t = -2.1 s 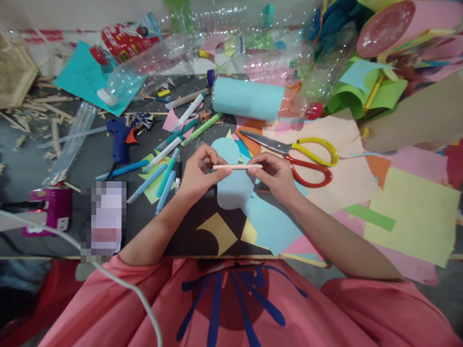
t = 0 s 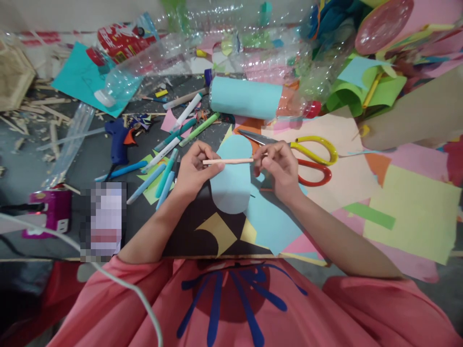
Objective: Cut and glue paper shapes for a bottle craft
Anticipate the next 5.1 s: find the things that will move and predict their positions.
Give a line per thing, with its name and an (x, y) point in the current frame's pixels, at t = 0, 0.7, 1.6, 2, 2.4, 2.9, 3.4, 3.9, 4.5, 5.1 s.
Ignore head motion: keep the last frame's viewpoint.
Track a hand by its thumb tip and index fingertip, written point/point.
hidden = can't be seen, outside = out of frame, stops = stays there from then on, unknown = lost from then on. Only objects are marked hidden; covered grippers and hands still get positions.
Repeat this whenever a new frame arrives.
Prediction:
light blue rounded paper with attached stick: (231, 181) (236, 186) (241, 177) (241, 180) (242, 176) (239, 183) (237, 181) (215, 155) (221, 156) (221, 172)
light blue rounded paper cutout: (234, 150) (234, 150) (234, 150) (234, 150) (234, 150) (234, 150) (234, 150) (234, 150) (264, 148) (251, 155)
left hand: (231, 167)/(208, 162) (239, 173)/(222, 168) (202, 138)/(200, 161) (229, 162)/(222, 164) (200, 139)/(198, 153) (221, 158)/(218, 150) (222, 159)/(227, 165) (192, 138)/(186, 129) (221, 159)/(221, 157) (231, 165)/(219, 172)
right hand: (259, 159)/(268, 164) (243, 168)/(243, 166) (247, 159)/(249, 160) (244, 164)/(244, 164) (248, 161)/(248, 161) (243, 166)/(244, 166) (255, 158)/(242, 162) (237, 172)/(240, 148) (262, 153)/(267, 142) (254, 162)/(254, 150)

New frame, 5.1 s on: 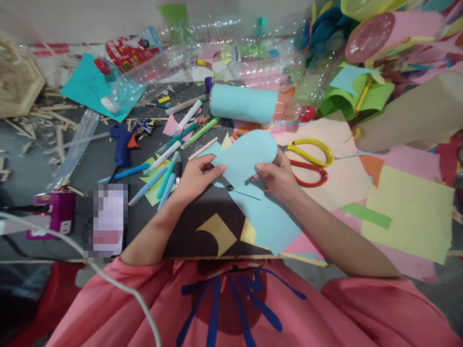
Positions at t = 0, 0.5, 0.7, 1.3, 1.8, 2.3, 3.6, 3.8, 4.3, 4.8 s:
light blue rounded paper cutout: (249, 156) (253, 163) (258, 157) (268, 150) (275, 148) (272, 149) (270, 150) stops
blue hot glue gun: (124, 139) (124, 139) (124, 139) (124, 133) (193, 140) (193, 147) (196, 148) (195, 148) (194, 147) (192, 145)
left hand: (231, 167)/(219, 174) (222, 159)/(217, 166) (162, 140)/(155, 133) (143, 149)/(117, 137) (197, 159)/(182, 141) (191, 162)/(184, 147) (190, 162)/(184, 149) (190, 162)/(184, 150) (188, 162)/(183, 148) (187, 159)/(182, 143)
right hand: (252, 164)/(252, 153) (239, 166)/(251, 185) (241, 165)/(253, 181) (247, 159)/(251, 178) (250, 152)/(253, 175) (248, 156)/(252, 176) (246, 156)/(251, 178) (246, 157)/(251, 178) (246, 157)/(250, 179) (246, 161)/(250, 180)

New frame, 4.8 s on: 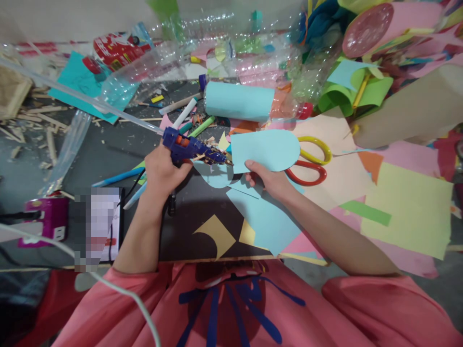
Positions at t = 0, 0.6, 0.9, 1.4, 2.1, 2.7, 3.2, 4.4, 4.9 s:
light blue rounded paper cutout: (265, 151) (263, 153) (262, 154) (262, 154) (260, 154) (260, 155) (261, 154) (273, 150) (312, 127)
blue hot glue gun: (187, 147) (184, 145) (183, 144) (181, 143) (176, 138) (174, 136) (110, 117) (119, 139) (119, 139)
left hand: (184, 160)/(177, 144) (182, 158)/(174, 146) (180, 158)/(173, 145) (178, 157)/(170, 144) (175, 155)/(165, 137) (173, 153)/(164, 136) (140, 138)/(108, 128) (250, 202)/(250, 194) (233, 175)/(230, 179)
right hand: (243, 161)/(248, 180) (243, 164)/(249, 181) (243, 165)/(249, 181) (243, 167)/(249, 181) (243, 169)/(251, 181) (243, 170)/(251, 182) (243, 169)/(250, 182) (253, 158)/(256, 177) (284, 135)/(279, 152)

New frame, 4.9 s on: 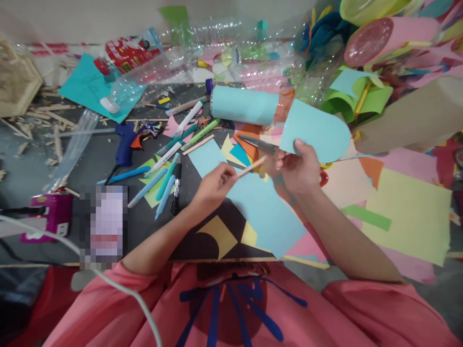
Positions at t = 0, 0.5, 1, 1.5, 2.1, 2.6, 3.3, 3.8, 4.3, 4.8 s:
light blue rounded paper cutout: (315, 132) (271, 153) (272, 152) (273, 151) (272, 153) (269, 154) (264, 159) (262, 160) (260, 162) (258, 163)
thin pale wooden stick: (250, 168) (233, 155) (228, 148) (225, 139) (211, 142) (220, 164) (224, 166) (227, 166) stops
left hand: (237, 177)/(234, 180) (231, 164)/(227, 164) (222, 158)/(223, 159) (216, 156)/(220, 156) (228, 160)/(222, 165) (233, 172)/(223, 168) (233, 166)/(221, 162) (233, 168)/(223, 165) stops
right hand: (288, 138)/(282, 156) (251, 160)/(250, 173) (252, 159)/(248, 172) (252, 159)/(248, 172) (252, 160)/(249, 173) (248, 162)/(247, 176) (244, 168)/(247, 184) (242, 170)/(247, 186) (240, 172)/(247, 186) (239, 173)/(247, 187)

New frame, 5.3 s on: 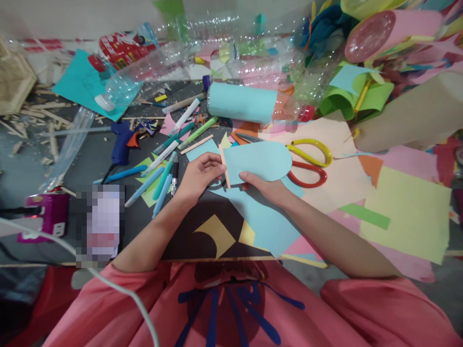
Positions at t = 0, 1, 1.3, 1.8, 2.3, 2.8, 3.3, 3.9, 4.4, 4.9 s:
light blue rounded paper cutout: (256, 162) (250, 162) (236, 163) (235, 196) (234, 190) (235, 192) (233, 192) (235, 196) stops
thin pale wooden stick: (225, 167) (220, 166) (210, 157) (239, 179) (236, 169) (237, 172) (238, 171) (236, 174) stops
left hand: (233, 168)/(221, 164) (229, 168)/(219, 162) (218, 157)/(205, 144) (234, 184)/(230, 160) (231, 176)/(230, 167) (233, 175)/(229, 173) (234, 174)/(223, 172) (238, 182)/(225, 172) (235, 178)/(230, 177) (236, 178)/(230, 177)
right hand: (236, 172)/(243, 187) (252, 162)/(251, 162) (241, 172)/(245, 161) (237, 181)/(236, 180) (241, 172)/(242, 172) (238, 175)/(238, 174) (239, 173)/(240, 173) (237, 176)/(238, 177) (235, 178)/(234, 178) (235, 177)/(242, 179)

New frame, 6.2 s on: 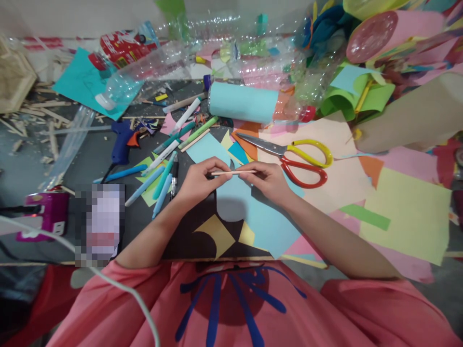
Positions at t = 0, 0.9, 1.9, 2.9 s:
light blue rounded paper cutout: (234, 196) (235, 195) (236, 196) (230, 185)
thin pale wooden stick: (233, 173) (235, 172) (236, 173) (226, 161)
left hand: (233, 175)/(227, 176) (232, 175)/(230, 173) (232, 176)/(230, 176) (224, 168)/(211, 165)
right hand: (236, 175)/(233, 176) (238, 174)/(233, 173) (237, 176)/(238, 178) (251, 160)/(255, 157)

